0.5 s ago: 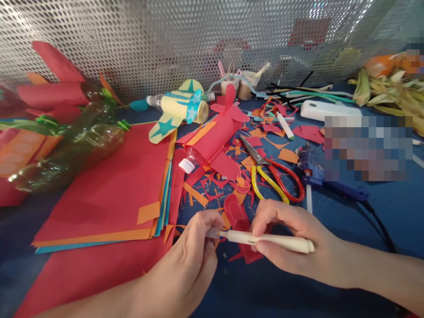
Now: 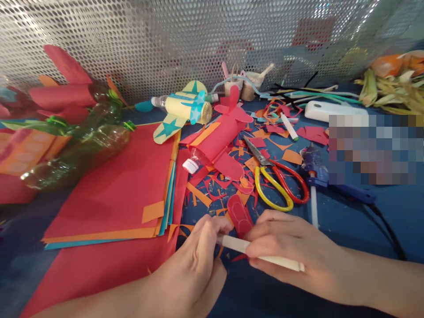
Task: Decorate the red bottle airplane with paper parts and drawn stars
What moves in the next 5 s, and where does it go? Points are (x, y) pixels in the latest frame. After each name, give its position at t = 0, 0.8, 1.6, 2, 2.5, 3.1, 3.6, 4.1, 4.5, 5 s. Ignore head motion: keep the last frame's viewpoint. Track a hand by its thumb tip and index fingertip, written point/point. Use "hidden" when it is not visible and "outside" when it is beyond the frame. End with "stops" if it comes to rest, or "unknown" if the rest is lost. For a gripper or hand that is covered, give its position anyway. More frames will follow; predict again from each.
white marker pen: (264, 254) (283, 156) (296, 140) stops
red paper strip with drawn outlines: (241, 221) (241, 221) (241, 232) (222, 184) (225, 185) (232, 201) stops
scissors with yellow and red handles: (269, 171) (269, 171) (267, 170) (299, 142) (300, 174) (302, 236) (300, 236) (298, 235) (296, 232) (295, 227)
clear marker cap: (224, 240) (266, 143) hidden hidden hidden hidden hidden hidden hidden hidden
left hand: (212, 256)/(240, 236) (213, 222)/(228, 202) (237, 228)/(249, 229) (237, 174)/(236, 174) (228, 162)/(221, 175) (237, 179)/(224, 184) (239, 181)/(229, 188) (239, 179)/(225, 185) (238, 178)/(225, 185) (239, 185)/(216, 178)
right hand: (254, 265)/(249, 269) (274, 170)/(268, 160) (269, 174)/(281, 178) (285, 164)/(281, 167) unknown

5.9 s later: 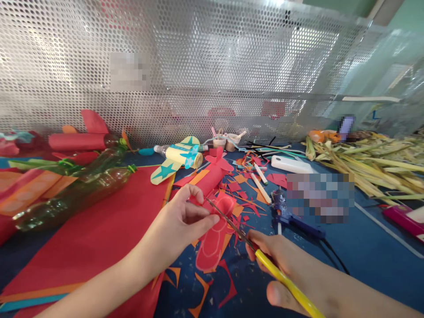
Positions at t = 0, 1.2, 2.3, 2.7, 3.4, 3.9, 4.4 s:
red paper strip with drawn outlines: (215, 235) (215, 235) (227, 236) (230, 238) (233, 238) (231, 238) (231, 235)
left hand: (218, 215)/(199, 206) (218, 214)/(199, 207) (229, 223)/(225, 228) (229, 223)/(227, 232) (231, 226)/(231, 233) (229, 227)/(230, 236) (226, 218)/(225, 240)
right hand: (256, 302)/(254, 268) (257, 301)/(253, 265) (284, 305)/(247, 269) (289, 292)/(251, 279) (276, 294)/(245, 277) (268, 288)/(250, 271) (270, 283)/(250, 270)

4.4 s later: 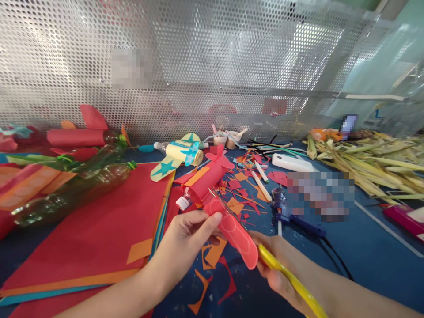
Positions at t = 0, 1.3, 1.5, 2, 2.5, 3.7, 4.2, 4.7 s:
red paper strip with drawn outlines: (232, 232) (232, 233) (229, 235) (225, 234) (229, 240) (216, 233) (214, 235) (206, 227)
left hand: (227, 216)/(226, 238) (227, 214)/(231, 233) (224, 212)/(231, 231) (221, 210)/(222, 233) (228, 216)/(230, 234) (221, 209)/(219, 231) (222, 211)/(221, 231) (219, 209)/(219, 217)
right hand: (271, 282)/(250, 268) (267, 277)/(259, 269) (266, 278)/(259, 268) (268, 281)/(256, 269) (280, 293)/(246, 265) (274, 284)/(254, 265) (274, 281)/(252, 263) (273, 277)/(257, 264)

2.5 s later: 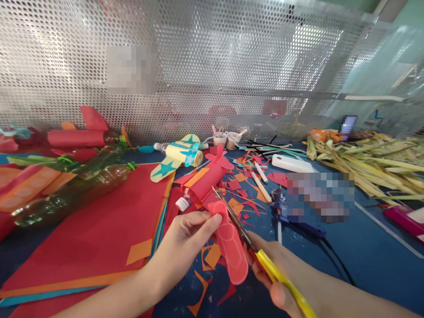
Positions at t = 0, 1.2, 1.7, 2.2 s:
red paper strip with drawn outlines: (229, 241) (215, 234) (213, 236) (205, 228)
left hand: (228, 217)/(230, 235) (220, 209)/(219, 232) (222, 212)/(221, 231) (218, 209)/(219, 217)
right hand: (279, 294)/(245, 266) (274, 285)/(254, 266) (273, 282)/(251, 264) (272, 278)/(257, 265)

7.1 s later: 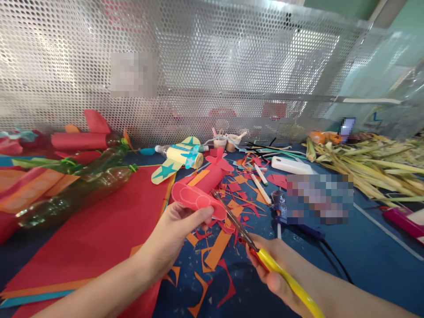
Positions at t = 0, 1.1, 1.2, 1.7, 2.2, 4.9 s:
red paper strip with drawn outlines: (199, 201) (200, 197) (200, 197) (199, 197) (199, 197) (207, 207)
left hand: (214, 207)/(209, 215) (214, 203)/(214, 206) (214, 204)/(214, 208) (213, 203)/(213, 208) (214, 203)/(214, 210) (225, 216)/(224, 219)
right hand: (271, 280)/(252, 269) (262, 280)/(259, 274) (258, 279)/(260, 272) (258, 277)/(261, 271) (263, 296)/(251, 273) unknown

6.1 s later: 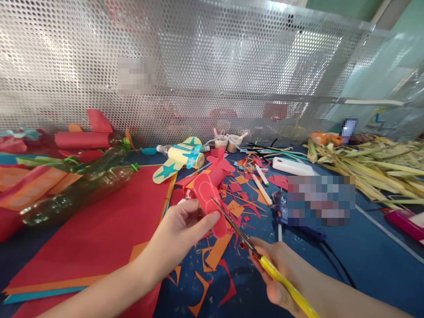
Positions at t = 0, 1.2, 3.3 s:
red paper strip with drawn outlines: (211, 205) (215, 220) (215, 216)
left hand: (225, 218)/(225, 216) (233, 226)/(231, 237) (228, 217)/(223, 229)

